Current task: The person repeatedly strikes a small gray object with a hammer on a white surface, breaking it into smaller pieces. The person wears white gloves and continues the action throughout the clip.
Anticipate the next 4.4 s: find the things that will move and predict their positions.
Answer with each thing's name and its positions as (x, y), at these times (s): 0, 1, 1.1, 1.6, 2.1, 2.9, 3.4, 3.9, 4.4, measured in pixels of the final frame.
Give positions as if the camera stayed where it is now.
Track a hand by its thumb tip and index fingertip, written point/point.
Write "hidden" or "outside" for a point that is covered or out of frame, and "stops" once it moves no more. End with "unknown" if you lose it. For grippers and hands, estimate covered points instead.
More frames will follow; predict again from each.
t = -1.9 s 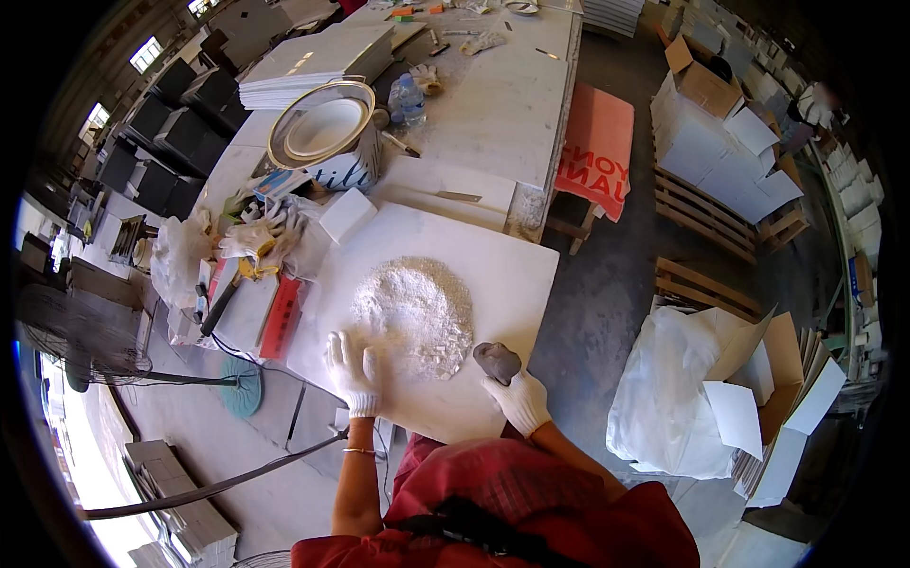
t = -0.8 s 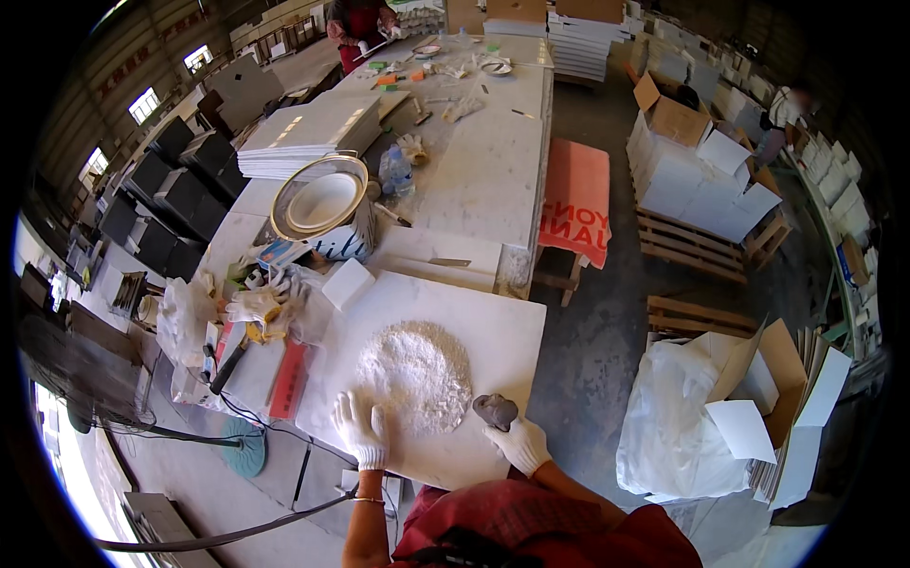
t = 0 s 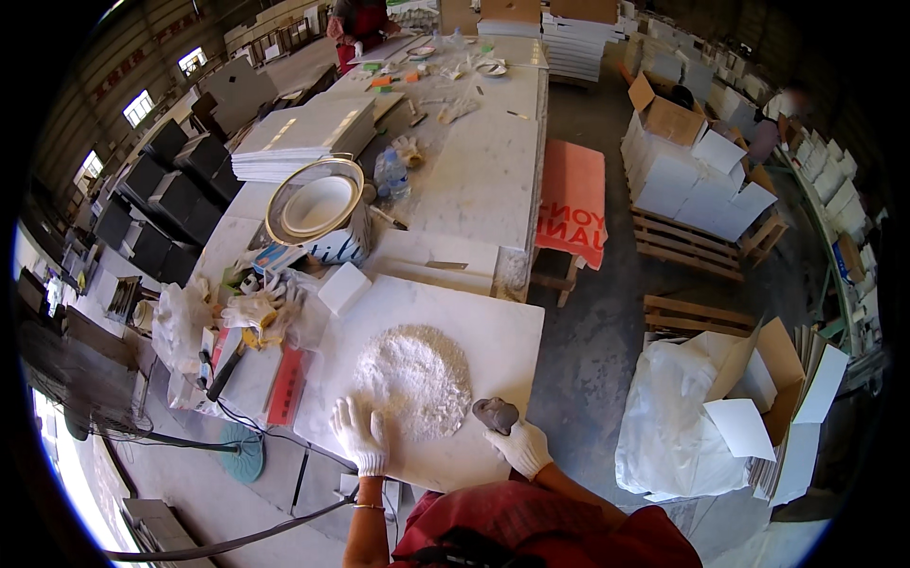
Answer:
gray steel hammer with wooden handle: (496, 417) (438, 386) (422, 381) (420, 382) (420, 378) (421, 372) (422, 373) (418, 381) (419, 374)
left hand: (373, 415)/(348, 399) (414, 407)/(374, 384) (412, 403)/(374, 381) (411, 394)/(376, 377) (412, 394)/(377, 375) (413, 397)/(376, 375) (408, 397)/(376, 374) (407, 401)/(378, 375) (411, 395)/(378, 373)
right hand: (487, 433)/(502, 427) (431, 410)/(436, 402) (420, 402)/(426, 393) (422, 405)/(429, 396) (414, 402)/(422, 394) (412, 395)/(419, 387) (412, 397)/(420, 391) (410, 404)/(420, 401) (411, 397)/(419, 388)

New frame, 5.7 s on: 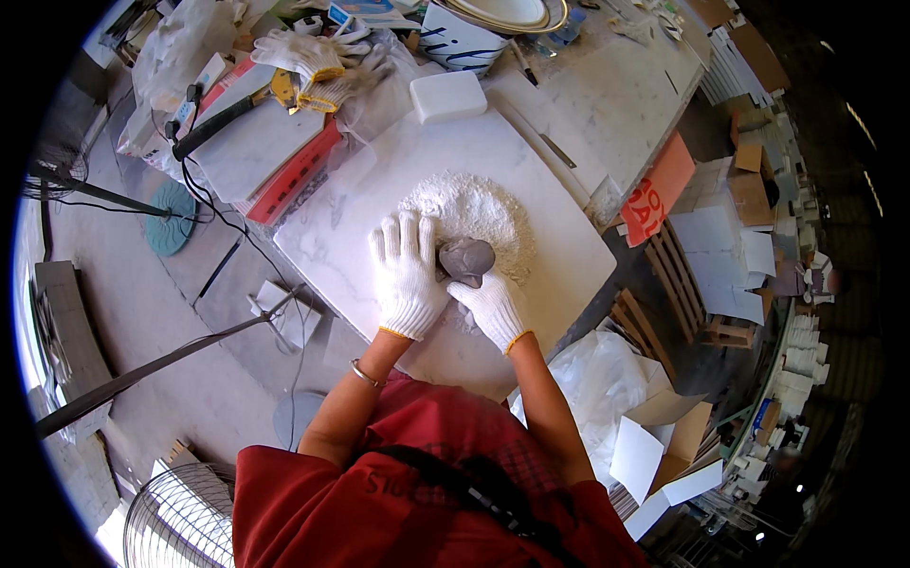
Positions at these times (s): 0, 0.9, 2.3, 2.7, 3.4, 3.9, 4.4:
gray steel hammer with wooden handle: (466, 263) (486, 260) (469, 261) (464, 262) (463, 264) (501, 248) (493, 251)
left hand: (445, 268)/(428, 222) (448, 267)/(431, 222) (445, 274)/(432, 230) (379, 253)/(343, 217) (423, 240)/(417, 203) (450, 294)/(430, 239) (466, 279)/(441, 225)
right hand: (453, 282)/(465, 276) (460, 286)/(467, 283) (452, 283)/(458, 289) (449, 289)/(459, 277) (449, 283)/(458, 278) (480, 268)/(490, 262) (473, 274)/(480, 269)

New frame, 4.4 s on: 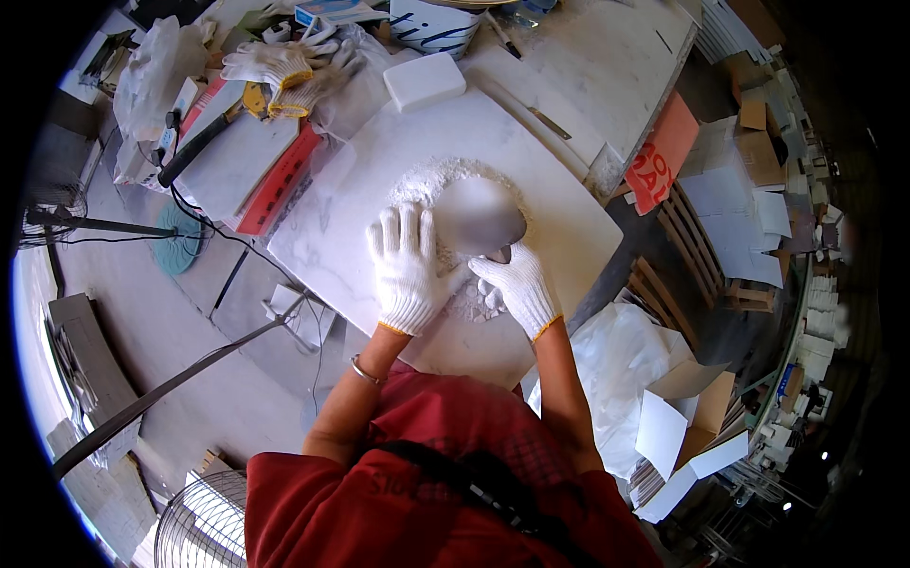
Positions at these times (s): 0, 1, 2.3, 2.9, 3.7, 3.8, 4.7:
gray steel hammer with wooden handle: (489, 234) (494, 231) (474, 237) (476, 231) (492, 245) (472, 247) (490, 246)
right hand: (469, 260)/(477, 254) (472, 259)/(476, 250) (461, 260)/(471, 240) (459, 258)/(467, 251) (467, 272)/(474, 262) (460, 268)/(470, 257) (464, 278)/(471, 269)

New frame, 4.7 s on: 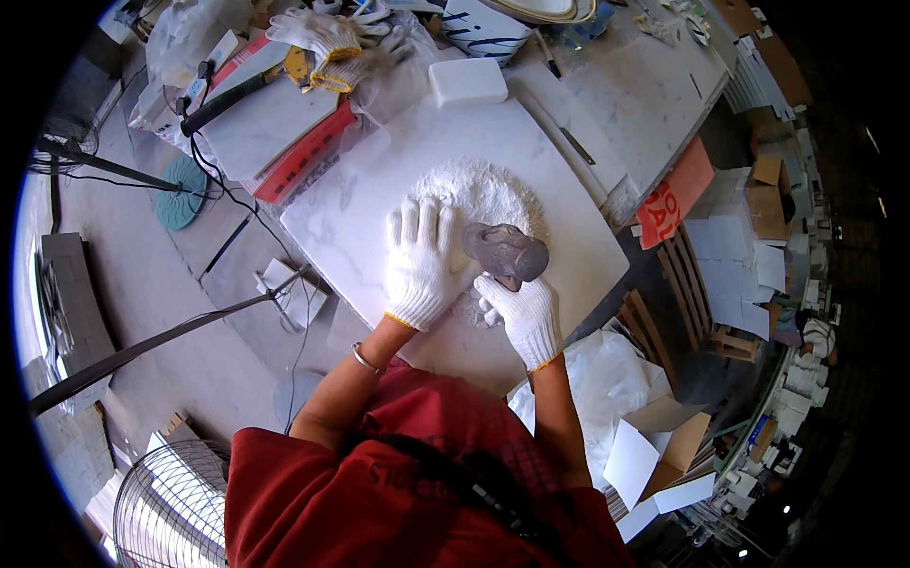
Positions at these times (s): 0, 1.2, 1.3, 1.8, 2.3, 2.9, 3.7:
gray steel hammer with wooden handle: (506, 256) (482, 245) (487, 243) (487, 246) (481, 257) (499, 248) (498, 240)
left hand: (467, 263)/(452, 212) (433, 280)/(406, 230) (463, 281)/(439, 227) (462, 276)/(452, 225) (455, 322)/(443, 258) (468, 278)/(451, 214) (470, 264)/(454, 211)
right hand: (476, 282)/(483, 275) (463, 271)/(473, 259) (466, 269)/(476, 259) (466, 270)/(474, 258) (472, 278)/(486, 266) (477, 273)/(484, 271) (477, 262)/(486, 251)

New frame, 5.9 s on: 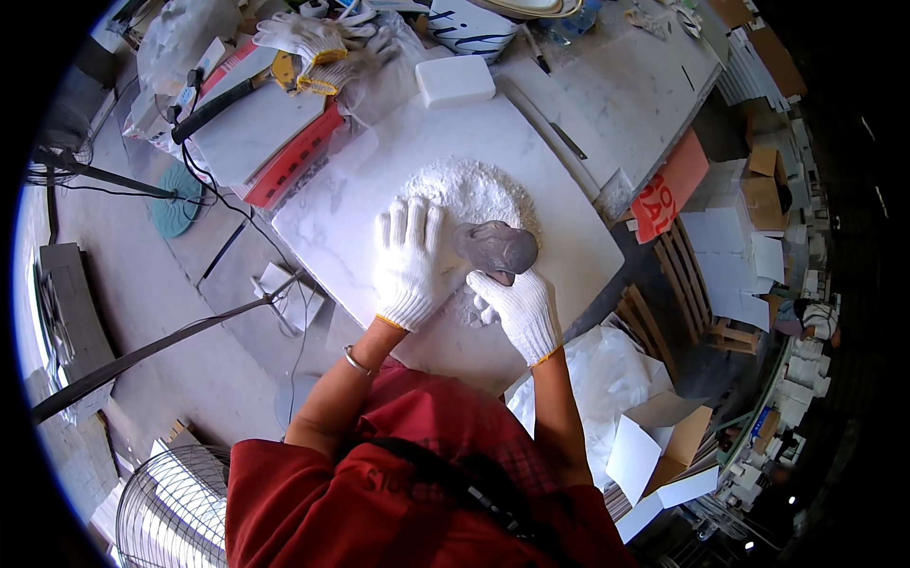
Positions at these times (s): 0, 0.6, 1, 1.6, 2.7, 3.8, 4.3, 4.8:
gray steel hammer with wooden handle: (498, 251) (475, 260) (500, 254) (482, 254) (475, 258) (467, 255) (464, 255) (472, 254)

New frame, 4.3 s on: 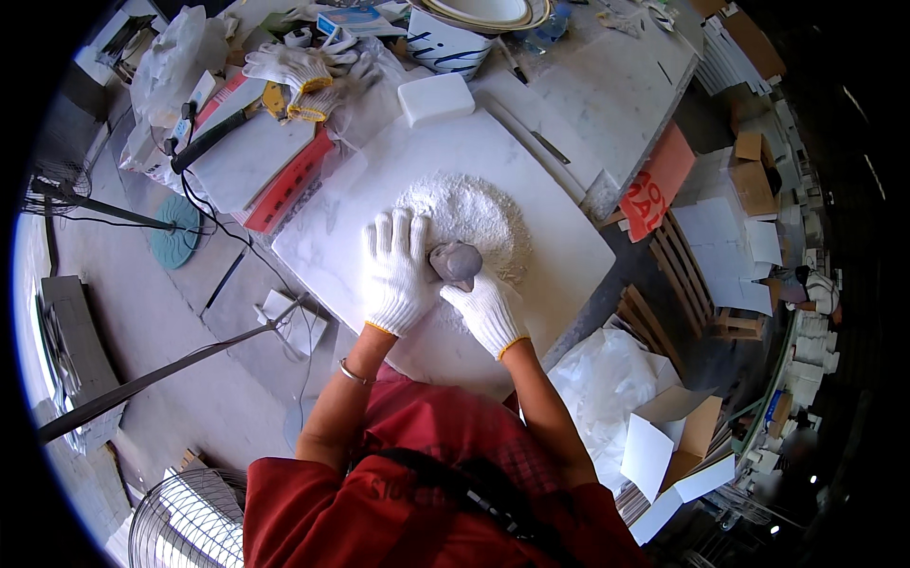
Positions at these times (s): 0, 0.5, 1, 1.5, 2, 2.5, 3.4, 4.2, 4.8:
gray steel hammer with wooden handle: (456, 266) (463, 264) (507, 225) (480, 245) (483, 242) (480, 242) (474, 246) (496, 240) (494, 245)
right hand: (448, 289)/(464, 278) (449, 286)/(462, 277) (481, 246)/(489, 245) (462, 268)/(469, 258) (462, 264)/(470, 247) (460, 266)/(468, 254) (461, 282)/(468, 268) (472, 266)/(476, 252) (469, 270)/(472, 257)

